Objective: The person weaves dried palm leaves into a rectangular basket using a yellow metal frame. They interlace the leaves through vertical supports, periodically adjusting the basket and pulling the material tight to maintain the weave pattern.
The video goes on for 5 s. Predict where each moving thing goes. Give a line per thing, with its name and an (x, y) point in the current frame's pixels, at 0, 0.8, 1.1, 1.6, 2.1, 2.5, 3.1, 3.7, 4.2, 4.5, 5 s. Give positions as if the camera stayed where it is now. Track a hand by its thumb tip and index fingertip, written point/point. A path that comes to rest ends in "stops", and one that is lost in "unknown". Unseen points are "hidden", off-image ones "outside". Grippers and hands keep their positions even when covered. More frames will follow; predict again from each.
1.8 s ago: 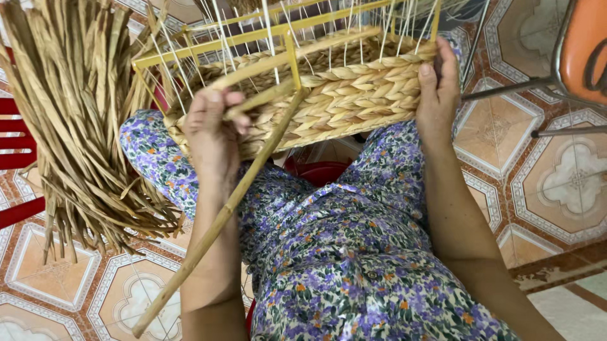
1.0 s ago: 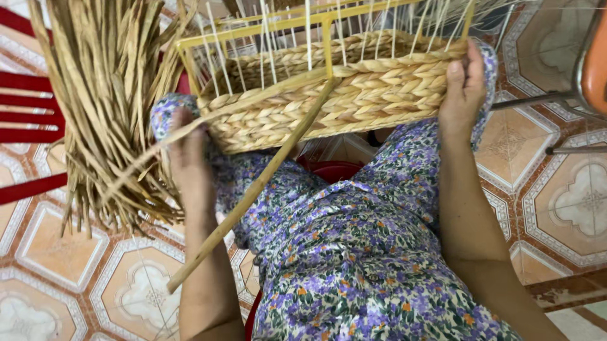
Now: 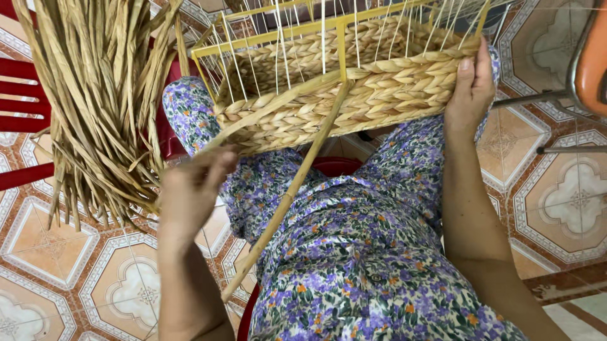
woven basket with yellow metal frame: (340, 78) (340, 78) (342, 74) (344, 70) (342, 70) (345, 70) (347, 67) (344, 67) (348, 68) stops
thick tan dried leaf strand: (292, 192) (243, 129) (288, 23) (215, 103) (180, 105) (204, 106) (199, 172) (182, 132) (168, 99) (186, 42) (304, 33)
flat pale dried leaf strand: (249, 120) (262, 125) (278, 118) (290, 137) (177, 129) (211, 32) (196, 99) (204, 134) (187, 119) (176, 108) (185, 145)
left hand: (234, 155)/(228, 139) (299, 63)/(308, 71) (312, 66)/(323, 61) (283, 86)/(282, 79) (286, 92)/(281, 75) (305, 76)/(301, 72) (280, 93)/(265, 58) (290, 111)/(286, 92) (274, 86)/(257, 79) (295, 89)/(284, 81) (287, 68)/(286, 68)
right hand: (466, 59)/(482, 35) (327, 79)/(325, 64) (340, 60)/(342, 61) (330, 63)/(331, 63) (315, 75)/(314, 64) (315, 63)/(320, 63) (309, 72)/(308, 71) (314, 55)/(316, 53) (293, 88)/(295, 75) (301, 67)/(307, 70) (315, 66)/(314, 63)

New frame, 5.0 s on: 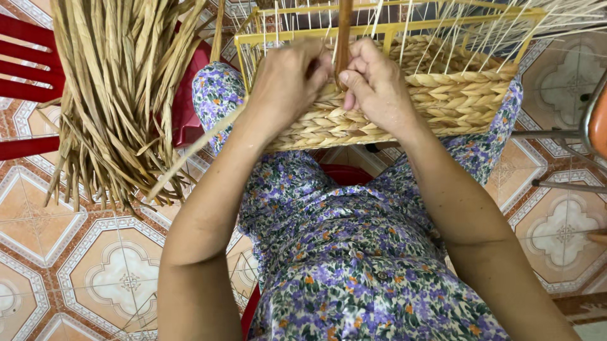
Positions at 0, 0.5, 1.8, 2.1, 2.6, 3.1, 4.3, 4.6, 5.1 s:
thick tan dried leaf strand: (343, 38) (216, 107) (297, 99) (310, 97) (280, 133) (273, 99) (170, 93) (183, 177) (186, 149)
flat pale dried leaf strand: (211, 134) (275, 151) (290, 30) (289, 107) (263, 101) hidden (308, 33) (203, 80) (189, 95)
left hand: (321, 70)/(321, 70) (279, 104)/(266, 86) (293, 70)/(294, 77) (299, 68)/(307, 74) (262, 100)/(254, 87) (276, 101)/(273, 92) (293, 74)/(288, 78) (267, 103)/(254, 86) (259, 115)/(274, 84)
right hand: (346, 72)/(345, 69) (324, 77)/(326, 76) (330, 70)/(327, 66) (329, 70)/(325, 67) (314, 75)/(315, 75) (297, 91)/(299, 83) (312, 70)/(310, 69) (296, 83)/(293, 85) (303, 63)/(306, 63)

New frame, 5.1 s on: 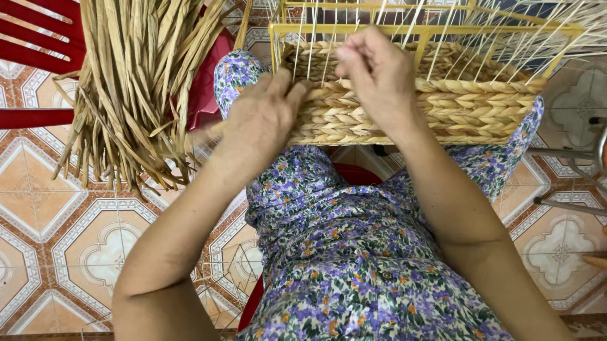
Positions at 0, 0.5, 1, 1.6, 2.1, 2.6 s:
thick tan dried leaf strand: (209, 133) (260, 29) (196, 41) (187, 135) (194, 110) (192, 159)
flat pale dried leaf strand: (219, 79) (203, 95) hidden hidden (265, 34) (263, 76)
left hand: (284, 106)/(303, 77) (302, 72)/(293, 72) (298, 95)/(292, 80) (281, 106)/(288, 88) (291, 75)/(286, 76) (282, 93)/(259, 63)
right hand: (334, 59)/(337, 60) (309, 73)/(312, 76) (318, 77)/(310, 78) (317, 59)/(317, 57) (302, 70)/(304, 73) (294, 74)/(292, 74)

